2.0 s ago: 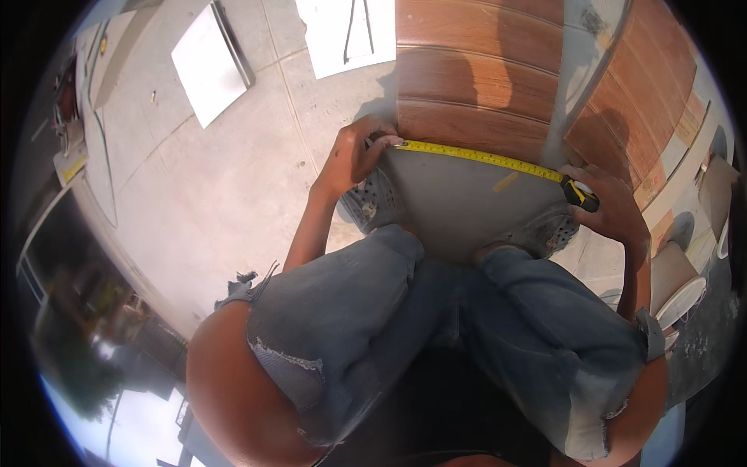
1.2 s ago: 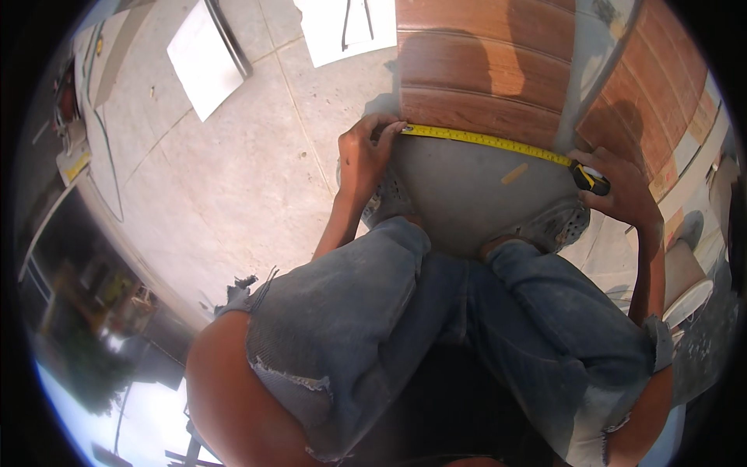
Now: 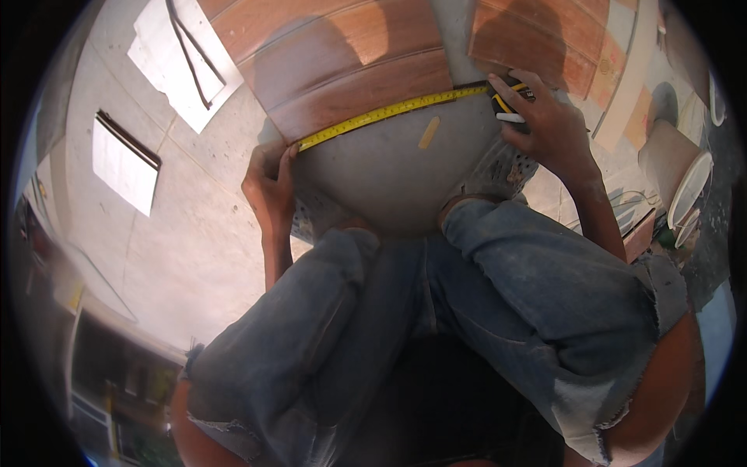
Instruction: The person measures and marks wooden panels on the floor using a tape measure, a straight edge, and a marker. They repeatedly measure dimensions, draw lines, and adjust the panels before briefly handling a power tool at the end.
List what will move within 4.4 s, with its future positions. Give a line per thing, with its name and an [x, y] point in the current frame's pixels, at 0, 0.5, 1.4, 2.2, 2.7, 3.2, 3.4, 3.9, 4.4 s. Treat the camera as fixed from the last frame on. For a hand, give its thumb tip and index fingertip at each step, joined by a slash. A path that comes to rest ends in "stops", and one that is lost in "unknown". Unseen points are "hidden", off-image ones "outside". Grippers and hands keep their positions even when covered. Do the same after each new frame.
yellow and black tape measure: [509, 99] [483, 101] [474, 98] [473, 99] [489, 102] [483, 106] [486, 106] stops
black marker with white cap: [511, 118] [488, 129] [478, 115] [477, 118] [511, 119] [499, 125] [507, 128] [507, 180] [477, 170]
left hand: [292, 149]/[282, 147] [294, 149]/[284, 146] [291, 148]/[279, 142] [403, 133]/[427, 105] [417, 134]/[441, 106] [425, 134]/[444, 104] [425, 128]/[445, 102] stops
right hand: [508, 122]/[495, 79] [491, 131]/[465, 86] [479, 121]/[462, 81] [479, 122]/[463, 81] [497, 123]/[487, 83] [487, 127]/[484, 90] [487, 128]/[492, 85] [516, 193]/[484, 160] [453, 162]/[459, 153]

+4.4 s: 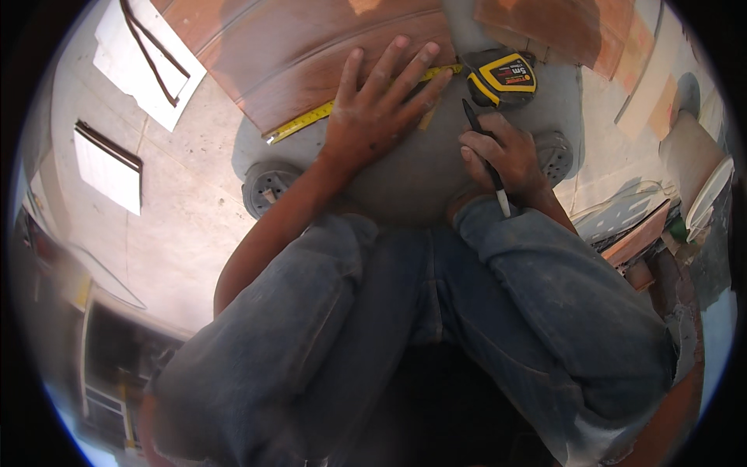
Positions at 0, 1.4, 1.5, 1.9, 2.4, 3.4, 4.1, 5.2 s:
yellow and black tape measure: [501, 79] [501, 79] [501, 79] [501, 79] [501, 79] [501, 79] [483, 111] hidden
black marker with white cap: [487, 158] [475, 137] [476, 137] [476, 137] [476, 136] [478, 137] [481, 129] hidden
right hand: [458, 146]/[465, 137] [445, 115]/[458, 108] [445, 114]/[458, 107] [445, 111]/[458, 107] [445, 112]/[459, 107] [449, 113]/[460, 108] [489, 142]/[487, 82] unknown

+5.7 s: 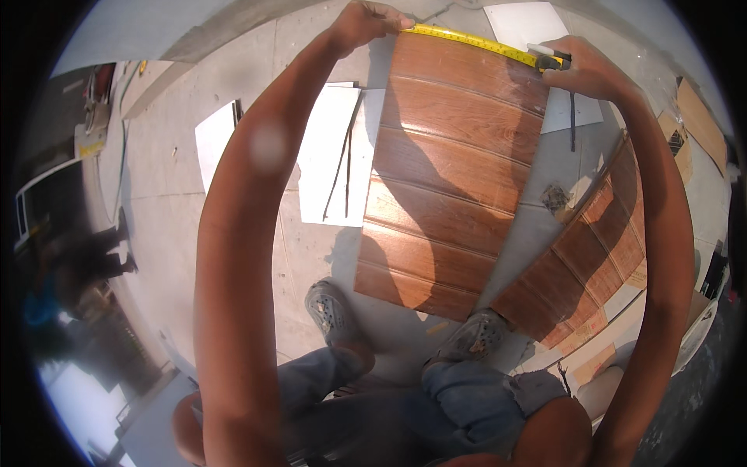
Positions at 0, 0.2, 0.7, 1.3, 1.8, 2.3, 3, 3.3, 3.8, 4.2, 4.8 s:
yellow and black tape measure: [553, 61] [548, 66] [561, 74] [607, 107] [608, 112] [595, 121] [588, 122] [599, 125] [617, 130] stops
black marker with white cap: [546, 50] [543, 54] [555, 62] [598, 94] [602, 96] [586, 90] [610, 102] [611, 107] [601, 94] stops
left hand: [384, 37]/[389, 35] [379, 34]/[382, 34] [412, 27]/[413, 26] [516, 52]/[514, 47] [544, 65]/[542, 65] [533, 69]/[522, 59] [533, 70]/[517, 59] [539, 68]/[524, 58] stops
right hand: [550, 76]/[548, 54] [548, 75]/[543, 51] [559, 87]/[556, 63] [602, 120]/[593, 84] [604, 125]/[599, 85] [585, 131]/[596, 89] [592, 81]/[584, 80] [581, 82]/[576, 80] [570, 80]/[574, 99] stops

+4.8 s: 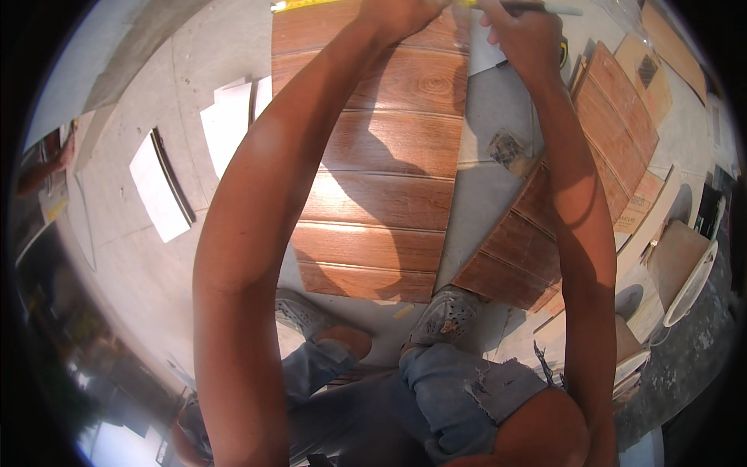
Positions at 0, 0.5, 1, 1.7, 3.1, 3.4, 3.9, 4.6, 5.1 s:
yellow and black tape measure: [561, 53] [541, 50] [576, 107] [517, 342] stops
black marker with white cap: [531, 7] [596, 13] [588, 200] [536, 322] [544, 314] [419, 315] [404, 304] [414, 304] [411, 299]
long beige straight-edge strip: [649, 228] [649, 228] [649, 228] [649, 228] [534, 203] [396, 211] [387, 227] [411, 202] [410, 200]
left hand: outside [448, 5]/[432, 1] [452, 37]/outside [436, 185]/[442, 145] [541, 306]/[541, 248] [406, 239]/[413, 204] [374, 169]/[380, 159] [407, 170]/[380, 171] [420, 173]/[372, 170]
right hand: outside/[496, 20] outside/[554, 1] [544, 118]/[558, 62] [517, 324]/[529, 329] [488, 333]/[532, 310] [400, 324]/[440, 303] [391, 317]/[401, 297] [402, 315]/[408, 300] [400, 310]/[409, 289]

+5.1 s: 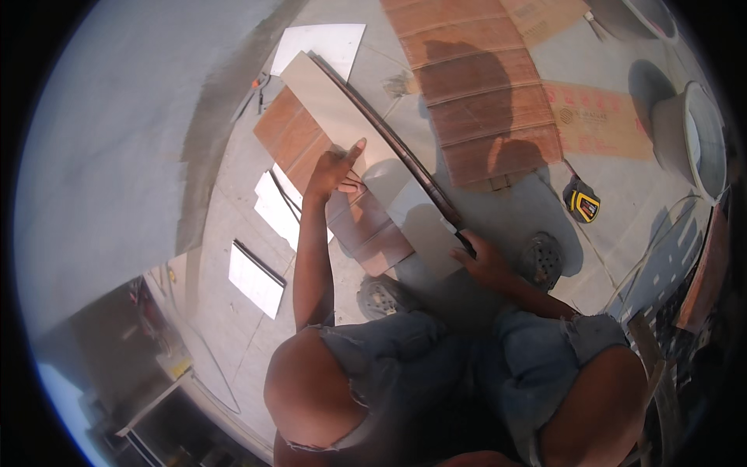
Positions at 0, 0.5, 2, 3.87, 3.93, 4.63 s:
black marker with white cap: [461, 239] [462, 225] [465, 242] [475, 247] [475, 248] [458, 240]
long beige straight-edge strip: [373, 158] [382, 158] [395, 166] [379, 149] [379, 150] [371, 167]
left hand: [366, 141]/[358, 168] [368, 153]/[340, 139] [365, 153]/[342, 133] [299, 69]/[288, 70] [298, 70]/[287, 70] [280, 80]/[266, 75]
right hand: [453, 251]/[458, 235] [459, 250]/[469, 225] [463, 249]/[463, 227] [470, 255]/[472, 236] [470, 255]/[472, 236] [464, 251]/[466, 230]

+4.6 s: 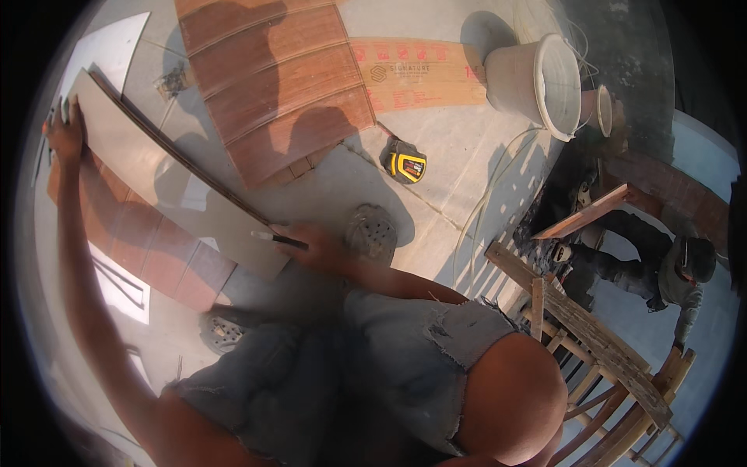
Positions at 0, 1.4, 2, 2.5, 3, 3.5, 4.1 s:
black marker with white cap: [280, 238] [228, 54] [134, 34] [116, 39] [122, 51] [130, 64] [178, 101]
long beige straight-edge strip: [167, 187] [177, 165] [176, 152] [174, 151] [181, 155] [180, 156] [190, 173]
left hand: [81, 97]/[69, 95] [189, 186]/[132, 126] [195, 186]/[138, 130] [196, 183]/[140, 132] [194, 184]/[147, 129] [190, 181]/[153, 128] [191, 181]/[136, 124]
right hand: [290, 249]/[286, 224] [209, 57]/[206, 65] [124, 40]/[127, 39] [103, 49]/[108, 51] [94, 61]/[101, 58] [118, 78]/[124, 70] [165, 113]/[167, 108]

